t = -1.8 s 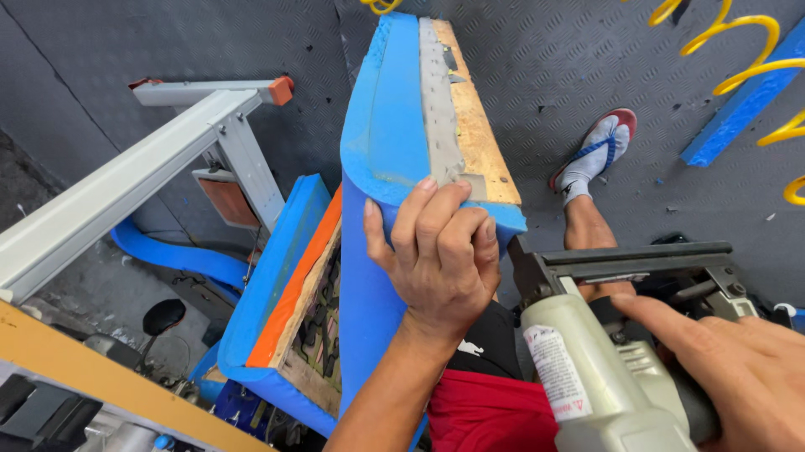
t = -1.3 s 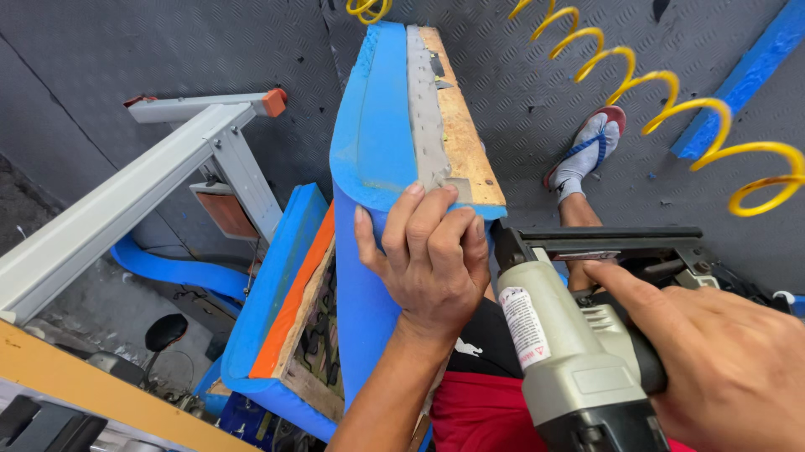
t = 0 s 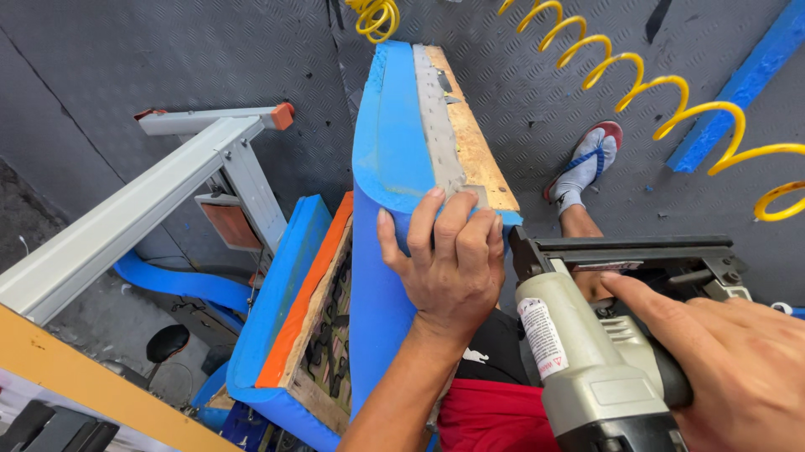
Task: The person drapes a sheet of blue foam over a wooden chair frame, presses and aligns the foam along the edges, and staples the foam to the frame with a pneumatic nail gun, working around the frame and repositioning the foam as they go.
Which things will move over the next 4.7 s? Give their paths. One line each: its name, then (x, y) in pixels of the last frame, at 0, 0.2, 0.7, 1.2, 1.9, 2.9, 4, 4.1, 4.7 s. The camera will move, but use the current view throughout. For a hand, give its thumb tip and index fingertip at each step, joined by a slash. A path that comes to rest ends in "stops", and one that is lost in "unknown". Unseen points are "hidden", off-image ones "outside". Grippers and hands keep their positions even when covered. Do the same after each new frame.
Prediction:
pneumatic staple gun: (604, 345) (604, 349) (583, 333) (575, 310) (621, 351) (609, 390) (601, 379) (596, 374) (592, 367)
blue foam sheet: (384, 295) (384, 294) (377, 289) (382, 276) (432, 285) (425, 266) (415, 263) (418, 262) (423, 267)
wooden chair frame: (475, 157) (475, 157) (475, 157) (475, 157) (480, 157) (497, 163) (489, 151) (495, 154) (499, 165)
left hand: (493, 216)/(486, 217) (496, 216)/(488, 218) (489, 216)/(479, 218) (486, 195)/(476, 196) (398, 291)/(360, 220) (482, 284)/(499, 269) (481, 279)/(499, 268) (481, 279)/(498, 267) (482, 284)/(503, 272)
right hand: (647, 368)/(619, 273) (652, 373)/(617, 272) (618, 371)/(608, 264) (623, 333)/(600, 251) (665, 378)/(633, 275) (631, 429)/(612, 316) (644, 416)/(623, 310) (630, 407)/(609, 305) (643, 393)/(604, 299)

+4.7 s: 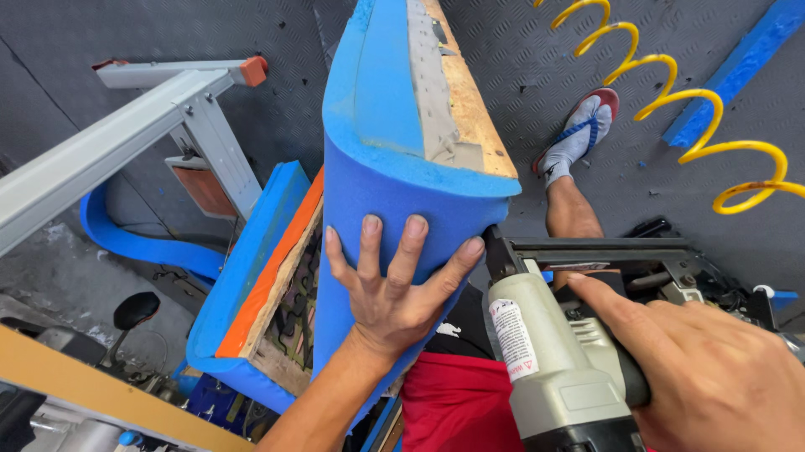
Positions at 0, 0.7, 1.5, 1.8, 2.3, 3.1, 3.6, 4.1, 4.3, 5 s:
pneumatic staple gun: (566, 345) (557, 345) (546, 349) (540, 342) (578, 357) (607, 315) (590, 121) outside outside (462, 123)
blue foam sheet: (396, 239) (392, 221) (398, 230) (399, 227) (390, 222) (362, 222) (396, 227) (368, 188) (348, 188) (293, 214)
wooden chair frame: (472, 123) (463, 107) (479, 114) (478, 110) (460, 89) (445, 84) (480, 50) (455, 173) (443, 226) (362, 289)
left hand: (458, 258)/(480, 246) (448, 243)/(444, 217) (460, 252)/(458, 224) (455, 248)/(450, 216) (379, 253)/(320, 206) (390, 291)/(339, 265) (435, 274)/(414, 282) (387, 266)/(383, 284) (375, 258)/(367, 272) (356, 190)/(351, 197)
right hand: (616, 373)/(583, 276) (631, 396)/(586, 290) (606, 386)/(579, 287) (595, 379)/(587, 304) (635, 393)/(599, 300) (624, 358)/(621, 268) (596, 182)/(620, 108) (555, 18)/outside outside (450, 74)/(419, 39)

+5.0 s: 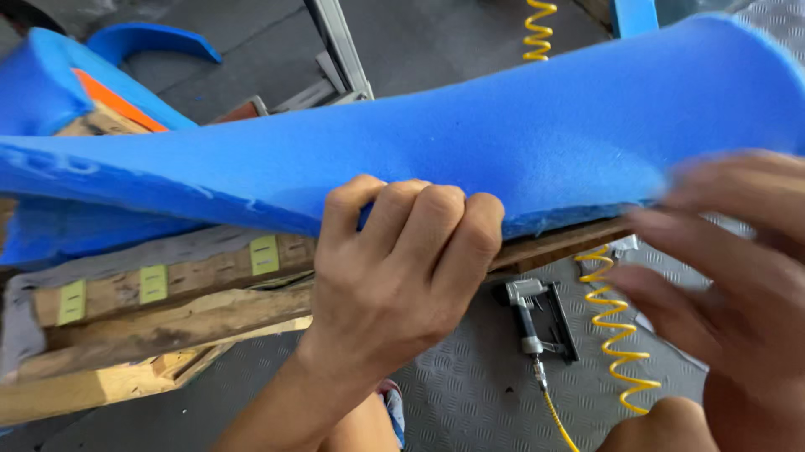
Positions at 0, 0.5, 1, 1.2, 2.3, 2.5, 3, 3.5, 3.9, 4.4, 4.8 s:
pneumatic staple gun: (535, 316) (535, 316) (535, 316) (535, 316) (535, 316) (535, 316) (535, 316) (535, 316) (524, 315) (527, 296) (663, 348)
blue foam sheet: (415, 151) (399, 151) (380, 137) (383, 135) (436, 142) (432, 139) (418, 137) (419, 128) (435, 134) (416, 128) (404, 136)
wooden chair frame: (264, 308) (283, 282) stops
left hand: (467, 219)/(481, 207) (493, 228)/(491, 240) (499, 210)/(500, 199) (485, 209)/(482, 208) (472, 230)/(473, 219) (487, 218)/(477, 212) (492, 222)/(498, 214) (486, 225)/(490, 218) (487, 225)/(488, 219) (491, 212)/(494, 211) (517, 215)/(516, 210)
right hand: (601, 271)/(655, 211) (552, 214)/(545, 194) (557, 207)/(550, 185) (558, 204)/(550, 164) (589, 297)/(589, 291) (510, 334)/(517, 313) (509, 355)/(551, 319) (514, 335)/(550, 302) (501, 314)/(544, 281) (524, 298)/(552, 288) (673, 381)/(690, 387)

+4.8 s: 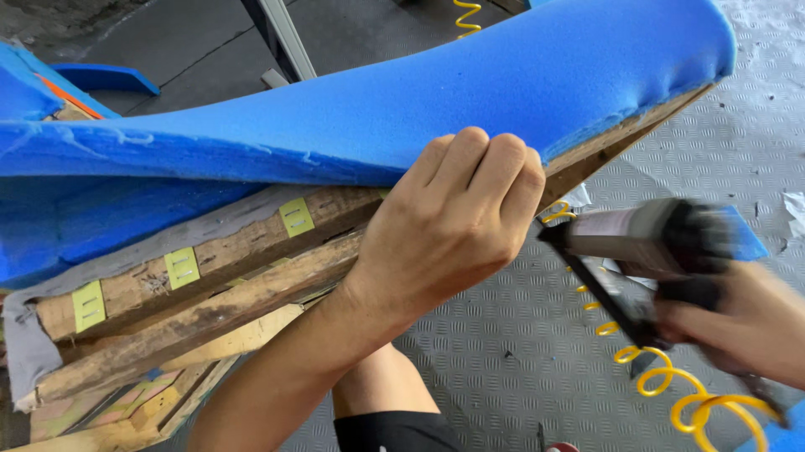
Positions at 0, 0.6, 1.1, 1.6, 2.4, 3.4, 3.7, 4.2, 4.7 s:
pneumatic staple gun: (654, 257) (713, 146) (703, 164) (674, 173) (708, 163) (675, 159) (685, 158) (666, 176) (758, 220)
blue foam sheet: (390, 113) (381, 114) (381, 114) (376, 113) (366, 115) (374, 109) (371, 111) (376, 115) (386, 73)
left hand: (505, 169)/(505, 163) (500, 190)/(500, 175) (502, 178)/(501, 165) (489, 184)/(500, 155) (481, 176)/(493, 150) (495, 187)/(509, 151) (497, 189)/(506, 157) (505, 189)/(519, 193) (473, 177)/(475, 152)
right hand: (652, 320)/(667, 323) (653, 186)/(659, 201) (663, 309)/(658, 321) (659, 290)/(645, 299) (653, 215)/(637, 238) (661, 297)/(649, 304) (655, 257)/(646, 268) (656, 303)/(649, 306) (662, 260)/(664, 254)

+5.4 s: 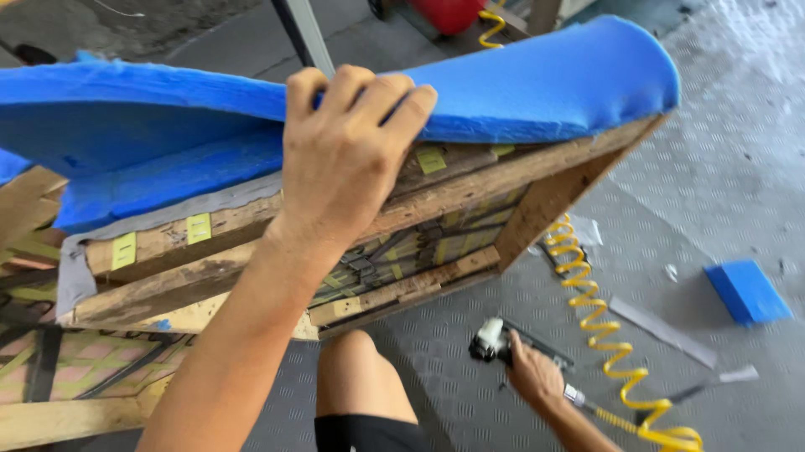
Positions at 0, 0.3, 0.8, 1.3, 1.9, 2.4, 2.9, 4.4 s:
pneumatic staple gun: (509, 349) (502, 355) (501, 352) (501, 352) (501, 352) (501, 352) (501, 352) (487, 367)
blue foam sheet: (421, 100) (406, 108) (434, 107) (381, 108) (444, 125) (452, 117) (448, 116) (456, 122)
left hand: (408, 118)/(422, 93) (418, 145)/(427, 140) (418, 130)/(428, 108) (504, 144)/(501, 132) (485, 236)/(477, 232) (512, 201)/(500, 198) (502, 201)/(500, 190) (511, 221)/(503, 210)
right hand: (503, 361)/(510, 320) (488, 379)/(503, 328) (603, 119)/(622, 89) (543, 166)/(549, 107) (569, 210)/(583, 168) (565, 179)/(580, 165) (565, 187)/(573, 173) (476, 403)/(496, 352)

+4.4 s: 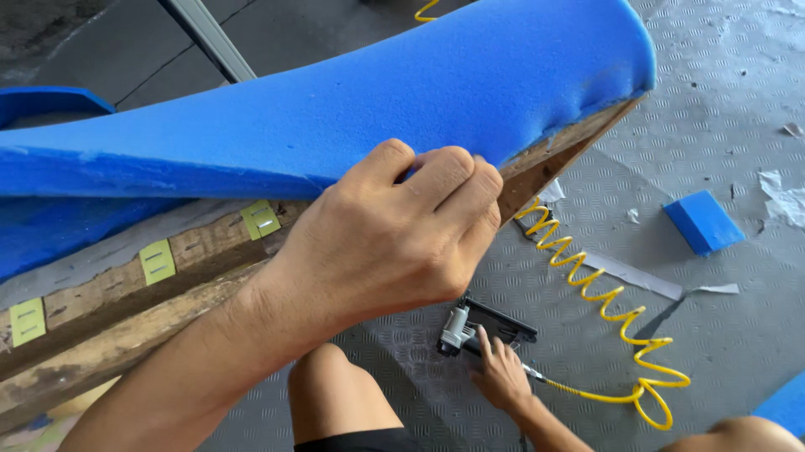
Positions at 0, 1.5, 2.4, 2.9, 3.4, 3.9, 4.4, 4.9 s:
pneumatic staple gun: (475, 334) (681, 127) (647, 155) (661, 151) (681, 256) (476, 308) (437, 347) (437, 347)
blue foam sheet: (365, 113) (327, 110) (328, 115) (319, 102) (282, 111) (268, 130) (273, 118) (226, 97)
left hand: (459, 213)/(448, 201) (473, 182)/(452, 166) (463, 185)/(448, 173) (461, 164)/(454, 141) (242, 154)/(217, 89) (224, 175)/(225, 149) (226, 159)/(227, 132) (86, 220)/outside
right hand: (470, 373)/(481, 320) (727, 253)/(712, 233) (727, 257)/(691, 232) (683, 220)/(661, 176) (642, 298)/(640, 223) (473, 326)/(481, 277) (476, 295)/(480, 284) (328, 130)/(293, 88)

